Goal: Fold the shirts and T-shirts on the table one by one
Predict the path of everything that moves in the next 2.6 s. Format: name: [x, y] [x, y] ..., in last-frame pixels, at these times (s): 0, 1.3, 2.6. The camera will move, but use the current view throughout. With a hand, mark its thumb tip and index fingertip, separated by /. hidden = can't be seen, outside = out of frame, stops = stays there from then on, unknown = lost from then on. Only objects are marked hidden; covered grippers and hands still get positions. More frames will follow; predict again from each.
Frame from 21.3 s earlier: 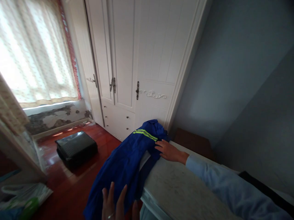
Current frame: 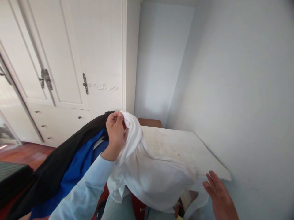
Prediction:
white T-shirt: [147, 171] [176, 146] [186, 176]
right hand: [205, 183]/[207, 170] [289, 68]/[269, 79] unknown

